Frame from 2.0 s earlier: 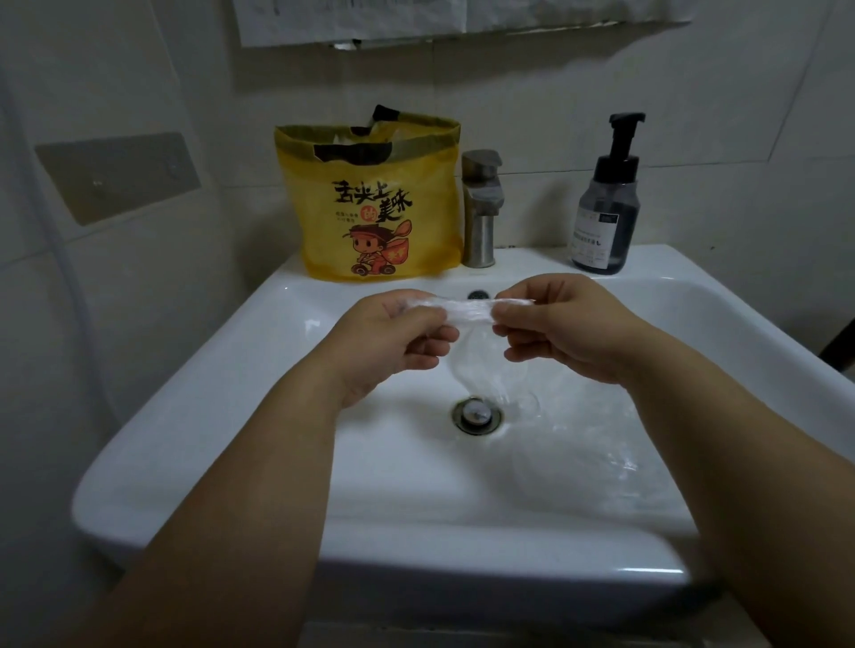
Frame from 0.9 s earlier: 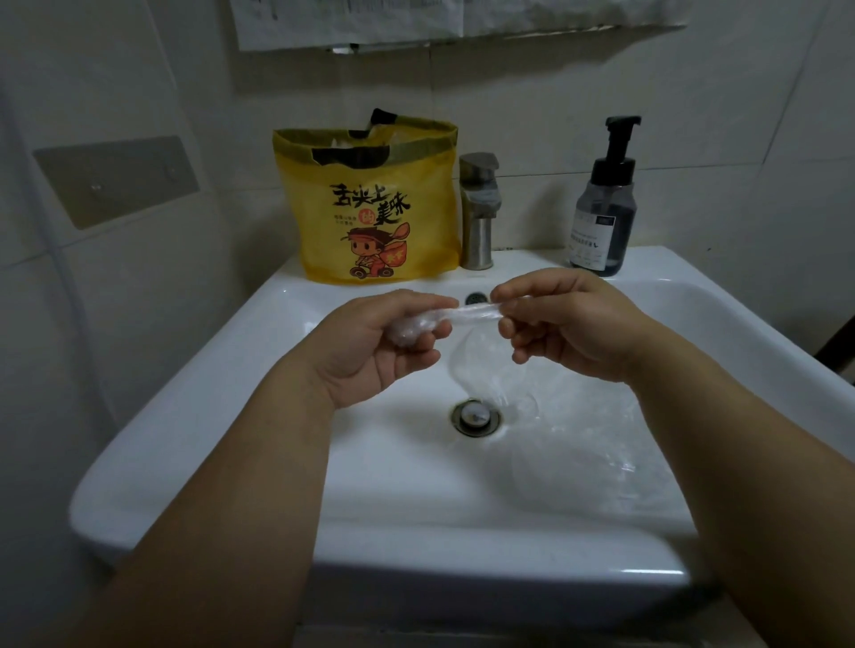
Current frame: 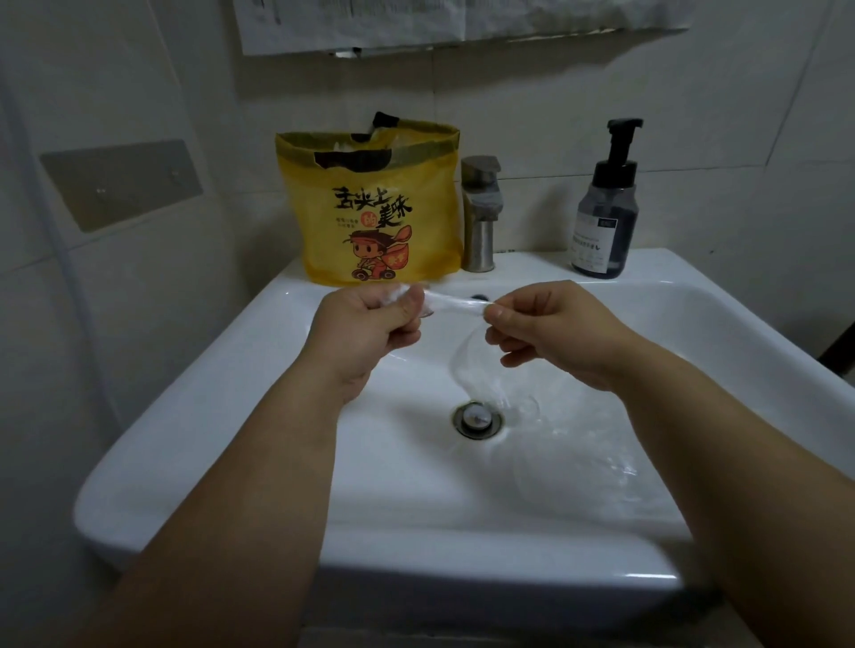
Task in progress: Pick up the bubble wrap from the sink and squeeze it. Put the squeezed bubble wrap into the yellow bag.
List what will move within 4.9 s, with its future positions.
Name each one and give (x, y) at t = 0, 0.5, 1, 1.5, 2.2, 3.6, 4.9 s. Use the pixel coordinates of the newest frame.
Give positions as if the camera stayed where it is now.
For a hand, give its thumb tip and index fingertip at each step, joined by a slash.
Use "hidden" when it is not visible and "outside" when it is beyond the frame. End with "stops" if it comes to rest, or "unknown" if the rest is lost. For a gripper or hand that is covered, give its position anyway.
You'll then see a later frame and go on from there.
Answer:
clear plastic wrap: (444, 302) (434, 289) (406, 315) (371, 208) (346, 143) hidden hidden
clear plastic wrap: hidden hidden hidden hidden hidden (498, 361) (471, 310)
left hand: (421, 291)/(431, 295) (418, 251)/(435, 279) (380, 246)/(404, 287) (341, 152)/(353, 200) (291, 135)/(307, 123) (488, 310)/(459, 297) (480, 319)/(469, 273)
right hand: (482, 307)/(477, 320) (475, 305)/(464, 318) (441, 326)/(434, 340) (415, 212)/(409, 233) (349, 112)/(355, 127) (508, 327)/(497, 337) (487, 309)/(485, 296)

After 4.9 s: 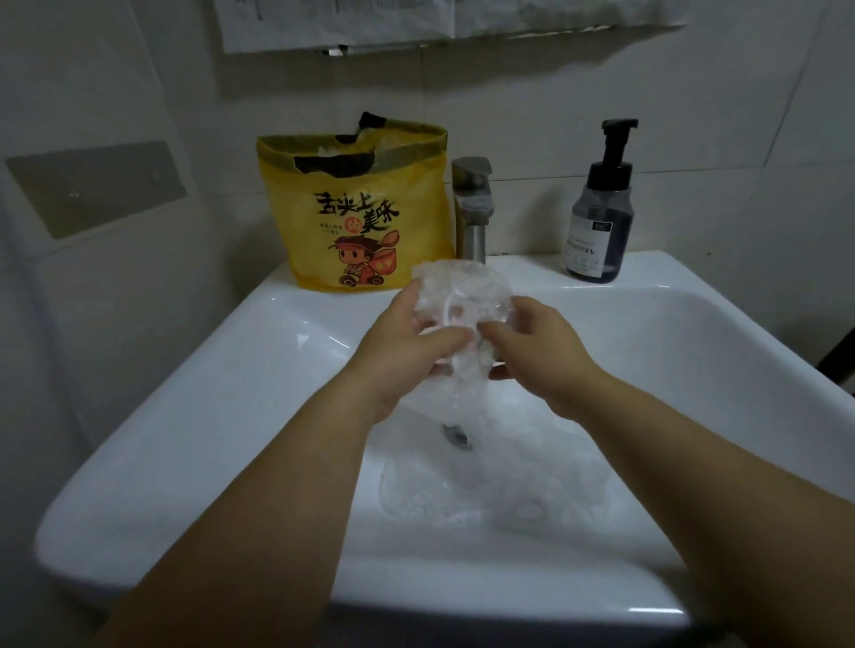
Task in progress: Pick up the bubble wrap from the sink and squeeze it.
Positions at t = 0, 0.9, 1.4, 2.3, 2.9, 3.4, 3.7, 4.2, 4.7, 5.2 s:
clear plastic wrap: (461, 318) (478, 349) (470, 343) (503, 332) (492, 360) (456, 314) (463, 319) (452, 319) (455, 300) (454, 300)
left hand: (470, 328)/(458, 280) (469, 331)/(479, 324) (423, 265)/(420, 305) (455, 398)/(449, 367) (484, 327)/(477, 349) (365, 258)/(393, 279) (400, 282)/(374, 242) (389, 292)/(390, 296) (393, 253)/(413, 266) (410, 300)/(415, 285)
right hand: (477, 317)/(475, 304) (504, 285)/(498, 315) (531, 266)/(523, 293) (542, 255)/(535, 244) (506, 267)/(478, 291) (539, 255)/(519, 277) (549, 269)/(559, 242) (523, 287)/(523, 296) (545, 259)/(530, 267) (540, 276)/(549, 277)

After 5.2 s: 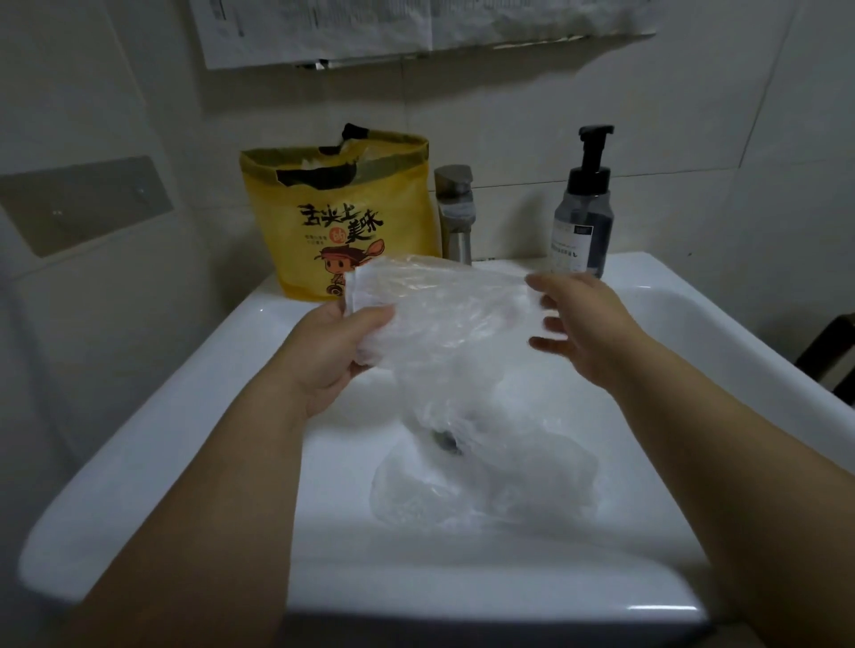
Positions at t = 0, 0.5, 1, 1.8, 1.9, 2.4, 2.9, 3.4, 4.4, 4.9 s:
clear plastic wrap: (438, 307) (474, 365) (459, 361) (417, 287) (422, 291) (455, 323) (405, 320) (402, 344) (412, 300) (449, 311)
left hand: (395, 309)/(399, 294) (451, 368)/(452, 338) (433, 306)/(449, 298) (370, 277)/(376, 263) (377, 276)/(383, 262) (470, 306)/(497, 328) (351, 281)/(365, 277) (388, 324)/(398, 310) (405, 277)/(415, 265) (417, 300)/(424, 305)
right hand: (522, 281)/(531, 282) (470, 291)/(468, 320) (475, 283)/(459, 298) (448, 310)/(436, 323) (442, 325)/(430, 336) (436, 342)/(434, 349) (438, 328)/(421, 339) (429, 379)/(397, 355) (428, 311)/(452, 311) (471, 319)/(459, 305)

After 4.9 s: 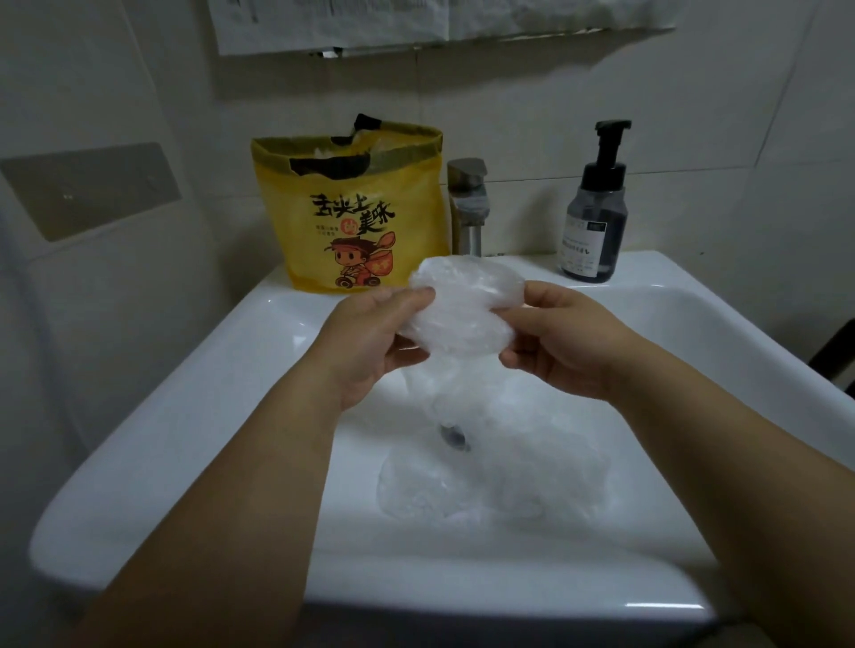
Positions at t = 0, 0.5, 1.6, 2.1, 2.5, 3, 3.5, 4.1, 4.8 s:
clear plastic wrap: (462, 305) (470, 305) (466, 318) (459, 318) (457, 311) (420, 295) (450, 310) (467, 307) (460, 311)
left hand: (431, 293)/(438, 298) (432, 311)/(452, 282) (450, 337)/(450, 318) (436, 320)/(448, 301) (436, 310)/(443, 310) (492, 298)/(511, 315) (420, 277)/(425, 312) (425, 310)/(442, 301) (436, 306)/(438, 288)
right hand: (486, 313)/(473, 298) (497, 316)/(493, 307) (481, 347)/(470, 301) (479, 319)/(479, 329) (488, 310)/(478, 312) (457, 331)/(440, 339) (478, 313)/(473, 325) (505, 305)/(491, 298) (489, 331)/(478, 303)

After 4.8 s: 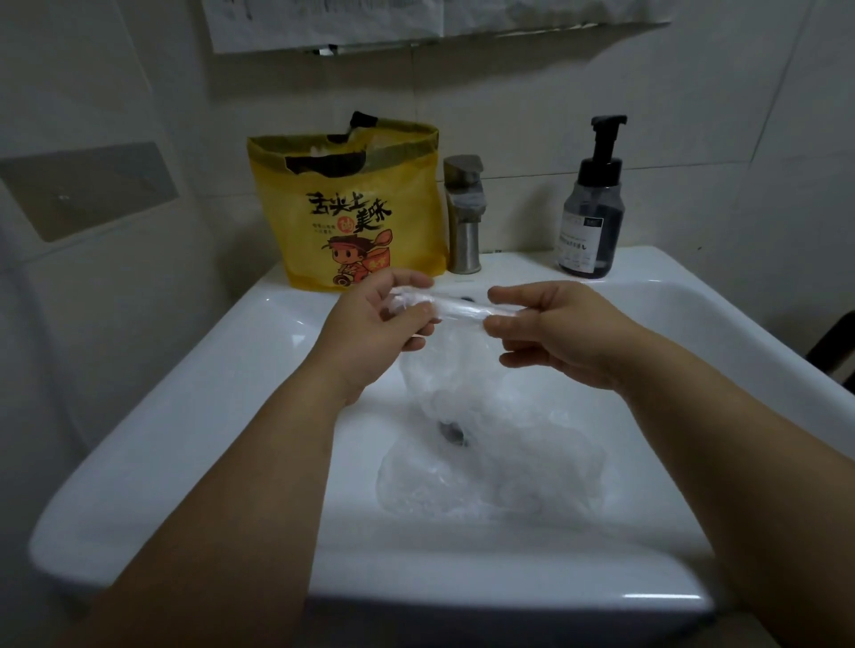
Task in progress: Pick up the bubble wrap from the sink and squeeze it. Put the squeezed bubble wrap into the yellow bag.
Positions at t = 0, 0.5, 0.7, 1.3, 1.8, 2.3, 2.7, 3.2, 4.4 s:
clear plastic wrap: (457, 307) (417, 308) (411, 302) (401, 223) (404, 94) hidden hidden hidden hidden
clear plastic wrap: (536, 456) (536, 456) (536, 456) (536, 456) (536, 456) (536, 456) (536, 456) (536, 456) (429, 306)
left hand: (432, 302)/(434, 285) (497, 297)/(513, 314) (445, 276)/(492, 297) (363, 200)/(374, 217) (300, 122)/(303, 107) (350, 166)/(349, 158) (346, 164)/(347, 147) (458, 317)/(455, 302) (383, 296)/(383, 306)
right hand: (485, 327)/(474, 300) (457, 329)/(442, 332) (442, 329)/(435, 337) (440, 229)/(429, 239) (440, 44)/(435, 43) (398, 163)/(400, 167) (395, 88)/(397, 95) (467, 364)/(486, 340) (494, 248)/(527, 299)

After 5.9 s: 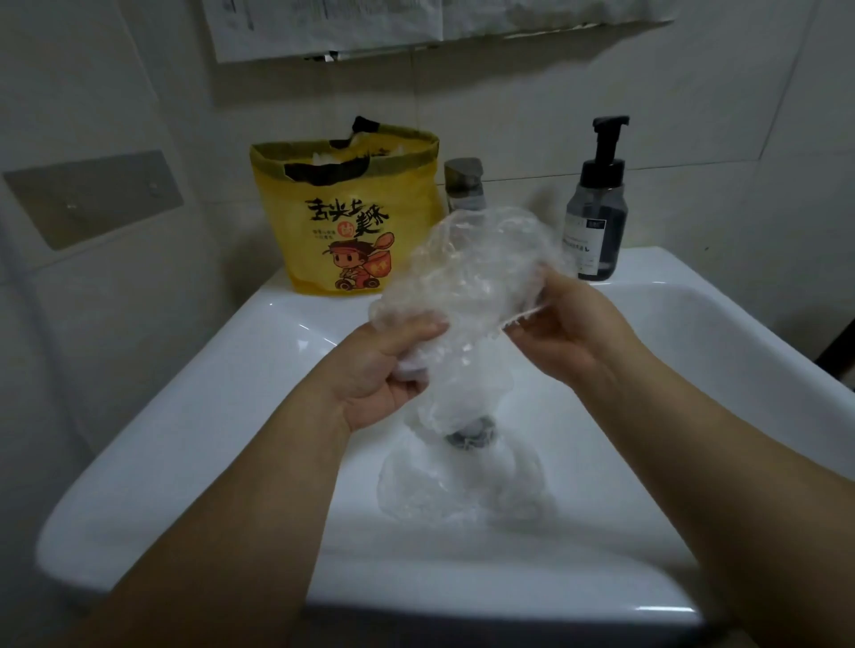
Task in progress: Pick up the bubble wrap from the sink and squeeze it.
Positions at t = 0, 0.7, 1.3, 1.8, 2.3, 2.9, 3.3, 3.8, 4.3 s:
clear plastic wrap: (470, 287) (479, 370) (444, 347) (454, 344) (437, 342) (453, 329) (458, 330) (459, 305) (464, 325)
left hand: (449, 322)/(445, 317) (466, 341)/(470, 354) (416, 285)/(410, 285) (400, 283)/(429, 310) (378, 286)/(360, 272) (386, 315)/(407, 303) (415, 324)/(403, 290) (402, 293)/(394, 285) (420, 304)/(392, 273)
right hand: (513, 268)/(508, 265) (484, 297)/(479, 316) (464, 321)/(480, 316) (497, 294)/(485, 298) (492, 309)/(508, 260) (515, 267)/(521, 241) (494, 335)/(498, 281) (513, 275)/(515, 272) (507, 271)/(502, 266)

